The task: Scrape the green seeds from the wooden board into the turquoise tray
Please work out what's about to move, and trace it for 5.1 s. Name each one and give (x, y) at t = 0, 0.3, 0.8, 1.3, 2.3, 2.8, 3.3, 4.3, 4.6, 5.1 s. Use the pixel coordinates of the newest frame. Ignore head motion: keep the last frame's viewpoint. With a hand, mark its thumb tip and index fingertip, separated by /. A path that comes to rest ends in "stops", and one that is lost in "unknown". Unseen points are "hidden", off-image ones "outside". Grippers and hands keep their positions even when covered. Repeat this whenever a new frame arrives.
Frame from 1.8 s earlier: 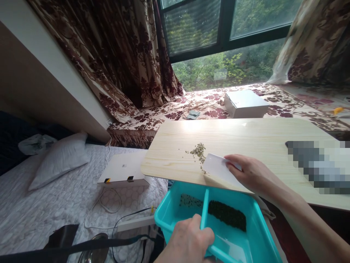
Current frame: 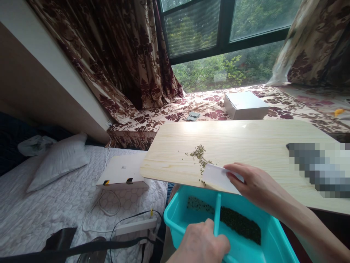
turquoise two-compartment tray: (223, 226) (223, 226) (193, 223) (181, 221) (232, 223) (232, 218) (230, 218) (191, 216) (189, 219) (188, 219)
white plastic scraper card: (221, 178) (221, 179) (218, 179) (216, 186) (229, 180) (228, 187) (224, 179) (226, 165) (217, 168) (217, 170)
left hand: outside/(217, 250) outside/(218, 251) (196, 261)/(187, 245) (185, 253)/(177, 242) outside/(228, 249) (232, 253)/(225, 247) outside/(227, 247) (188, 242)/(184, 239) (195, 255)/(183, 242) (187, 251)/(182, 241)
right hand: (229, 172)/(221, 173) (229, 173)/(220, 174) (225, 172)/(217, 172) (222, 177)/(215, 179) (235, 167)/(231, 172) (229, 173)/(230, 180) (226, 168)/(223, 174) (235, 161)/(228, 161) (224, 164)/(217, 164) (225, 167)/(216, 168)

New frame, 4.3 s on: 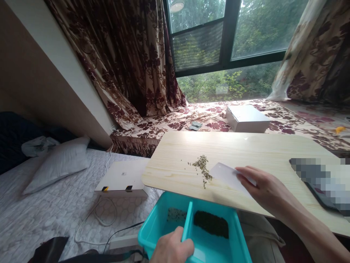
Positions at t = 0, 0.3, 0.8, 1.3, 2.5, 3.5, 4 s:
white plastic scraper card: (230, 178) (220, 179) (220, 182) (220, 185) (221, 181) (220, 185) (217, 188)
left hand: (189, 260)/(185, 257) outside/(183, 260) outside/(183, 259) outside/(184, 256) outside/(183, 254) outside/(181, 252) outside/(182, 255)
right hand: (238, 174)/(231, 173) (228, 176)/(220, 176) (228, 179)/(219, 179) (228, 180)/(220, 180) (228, 178)/(222, 179) (228, 180)/(221, 180) (224, 182)/(218, 184)

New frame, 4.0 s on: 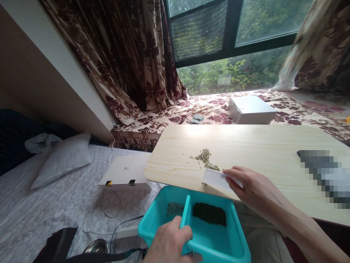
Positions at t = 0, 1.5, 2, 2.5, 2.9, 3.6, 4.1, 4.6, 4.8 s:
white plastic scraper card: (221, 182) (232, 182) (233, 179) (227, 179) (227, 181) (222, 182) (222, 185) (221, 186) (220, 183)
left hand: (193, 261)/(187, 246) (202, 258)/(194, 256) (198, 254)/(190, 250) (197, 257)/(187, 249) (194, 254)/(188, 248) (192, 250)/(187, 248) stops
right hand: (229, 176)/(222, 178) (244, 185)/(232, 180) (246, 183)/(234, 177) (239, 181)/(228, 177) (239, 182)/(228, 179) (233, 182)/(222, 180) (233, 185)/(223, 186) (231, 185)/(222, 182) (229, 181)/(221, 179)

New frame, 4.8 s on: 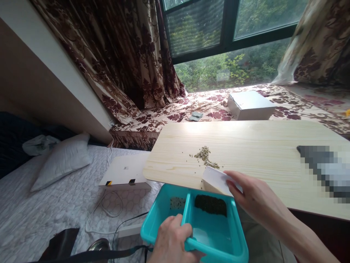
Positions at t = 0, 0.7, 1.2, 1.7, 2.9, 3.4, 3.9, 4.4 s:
turquoise two-compartment tray: (192, 222) (182, 217) (178, 216) (178, 218) (207, 226) (206, 226) (202, 224) (198, 223)
white plastic scraper card: (220, 180) (209, 173) (209, 174) (207, 197) (223, 172) (231, 177) (224, 175) (224, 177)
left hand: (194, 247)/(187, 244) (188, 241)/(180, 238) (182, 238)/(175, 235) (184, 244)/(176, 240) (210, 254)/(199, 248) (214, 262)/(199, 248) outside/(195, 248) (206, 260)/(191, 246)
right hand: (229, 179)/(221, 176) (216, 170)/(212, 172) (215, 170)/(211, 172) (217, 189)/(210, 191) (235, 170)/(224, 168) (243, 176)/(232, 173) (234, 173)/(224, 172) (234, 175)/(224, 175)

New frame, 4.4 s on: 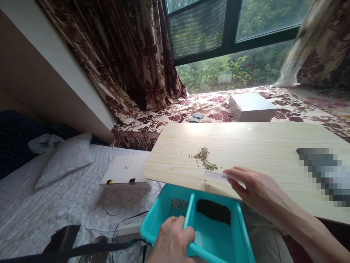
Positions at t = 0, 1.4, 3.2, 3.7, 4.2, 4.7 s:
turquoise two-compartment tray: (195, 224) (220, 223) hidden hidden hidden (198, 227)
white plastic scraper card: (221, 178) (208, 196) (237, 173) (233, 172) (231, 174) (242, 182)
left hand: (202, 261)/(188, 246) (217, 250)/(216, 243) unknown
right hand: (231, 176)/(221, 176) (219, 190)/(210, 192) (247, 174)/(237, 173) (245, 171)/(236, 171) (242, 173)/(233, 173) (251, 178)/(243, 178)

